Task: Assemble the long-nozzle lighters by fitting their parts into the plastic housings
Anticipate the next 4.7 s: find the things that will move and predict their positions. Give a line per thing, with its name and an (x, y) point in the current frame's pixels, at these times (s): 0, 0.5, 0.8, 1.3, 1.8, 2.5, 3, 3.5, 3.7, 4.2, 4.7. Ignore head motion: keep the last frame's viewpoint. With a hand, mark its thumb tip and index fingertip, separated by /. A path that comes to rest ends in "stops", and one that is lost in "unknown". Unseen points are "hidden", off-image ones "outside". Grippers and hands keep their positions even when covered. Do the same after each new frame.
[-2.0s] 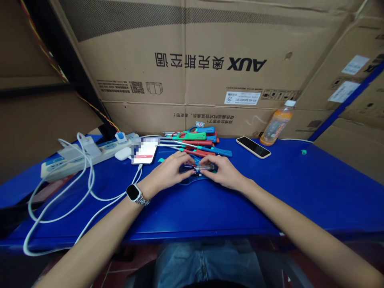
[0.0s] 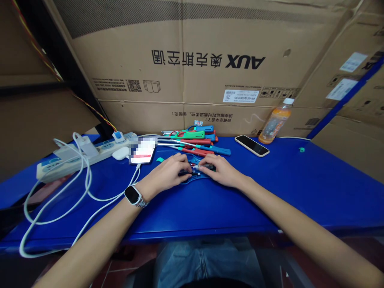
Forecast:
open blue lighter body with metal nozzle: (198, 172) (195, 174) (195, 175) (195, 175) (194, 175) (195, 173) (197, 175) (197, 177) (197, 177) (193, 177) (191, 178)
left hand: (191, 175)/(192, 174) (187, 175)/(189, 176) (187, 178)/(188, 183) (184, 179)/(185, 184) (185, 180)/(186, 187) (189, 166)/(189, 168) (195, 172)/(193, 174) (194, 181)/(196, 174) (194, 182)/(197, 177) (183, 175)/(187, 175) (183, 176)/(184, 178)
right hand: (199, 168)/(198, 169) (199, 171)/(196, 169) (198, 172)/(197, 170) (198, 172)/(197, 171) (197, 172)/(197, 172) (200, 170)/(196, 167) (200, 174)/(196, 171) (201, 177)/(197, 174) (201, 177)/(196, 174) (199, 176)/(194, 169) (193, 174)/(191, 176)

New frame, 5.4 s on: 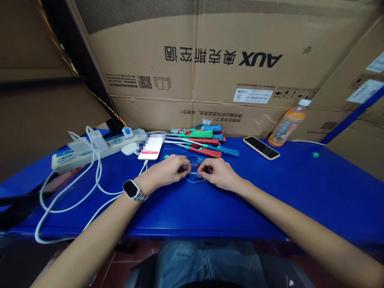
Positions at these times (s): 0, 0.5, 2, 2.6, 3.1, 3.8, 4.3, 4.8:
left hand: (188, 172)/(190, 175) (186, 173)/(188, 176) (182, 171)/(188, 171) (186, 172)/(191, 167) (187, 174)/(190, 170) (188, 173)/(190, 171) (185, 176)/(186, 177) (187, 178)/(186, 179)
right hand: (202, 174)/(199, 175) (202, 174)/(200, 175) (205, 173)/(203, 174) (189, 172)/(189, 172) (190, 174)/(190, 175) (190, 174)/(191, 175) (191, 176)/(192, 178) (192, 177)/(193, 180)

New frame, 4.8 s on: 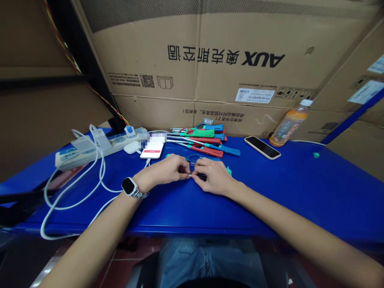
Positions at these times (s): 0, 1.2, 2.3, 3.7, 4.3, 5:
open blue lighter body with metal nozzle: (194, 178) (204, 180) (206, 179) (210, 178) stops
left hand: (189, 176)/(188, 177) (201, 174)/(200, 177) (201, 177)/(206, 180) (202, 177)/(203, 181) (199, 176)/(203, 179) (209, 181)/(208, 173)
right hand: (194, 176)/(195, 179) (209, 175)/(207, 176) (212, 176)/(212, 177) (220, 172)/(214, 173) (218, 177)/(214, 176) (216, 177)/(214, 176)

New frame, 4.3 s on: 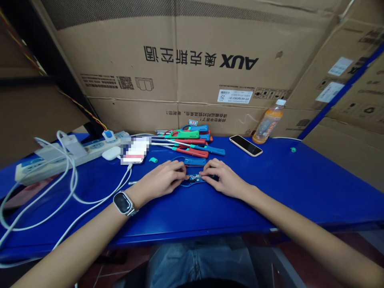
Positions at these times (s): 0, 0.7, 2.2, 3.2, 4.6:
left hand: (184, 179)/(188, 182) (193, 183)/(194, 175) (166, 161)/(169, 159) (179, 158)/(181, 163) (197, 163)/(198, 166)
right hand: (203, 178)/(199, 177) (201, 178)/(199, 178) (192, 162)/(193, 160) (202, 164)/(201, 161) (215, 170)/(219, 172)

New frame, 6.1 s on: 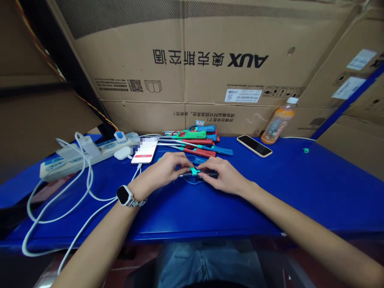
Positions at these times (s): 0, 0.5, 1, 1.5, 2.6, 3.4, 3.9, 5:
left hand: (191, 169)/(194, 170) (189, 174)/(192, 177) (188, 176)/(192, 178) (190, 176)/(193, 177) (190, 182)/(190, 186) (189, 179)/(188, 185) (189, 179)/(188, 184) (183, 159)/(186, 157)
right hand: (201, 175)/(197, 172) (208, 182)/(208, 186) (209, 182)/(207, 186) (208, 182)/(207, 187) (198, 178)/(196, 176) (197, 177)/(195, 174) (197, 177)/(195, 175) (204, 163)/(201, 162)

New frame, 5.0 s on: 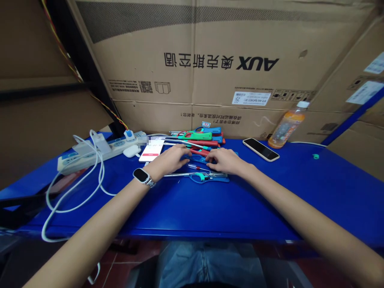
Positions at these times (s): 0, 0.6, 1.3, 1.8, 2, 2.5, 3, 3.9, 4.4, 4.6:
blue housing cover half: (202, 160) (208, 156) (211, 158) (210, 166) (211, 167) (210, 167) (210, 172) (206, 178) stops
left hand: (188, 160)/(191, 157) (190, 156)/(188, 155) (194, 159)/(191, 159) (196, 159)/(194, 160) (198, 160)/(196, 162) (189, 176)/(189, 173) (189, 177)/(189, 173) (190, 178)/(189, 176) stops
right hand: (208, 164)/(206, 163) (223, 160)/(218, 156) (215, 175)/(212, 176) (213, 171)/(212, 157) (212, 174)/(209, 161) (215, 170)/(213, 164) (214, 175)/(212, 169) (210, 183)/(207, 175) stops

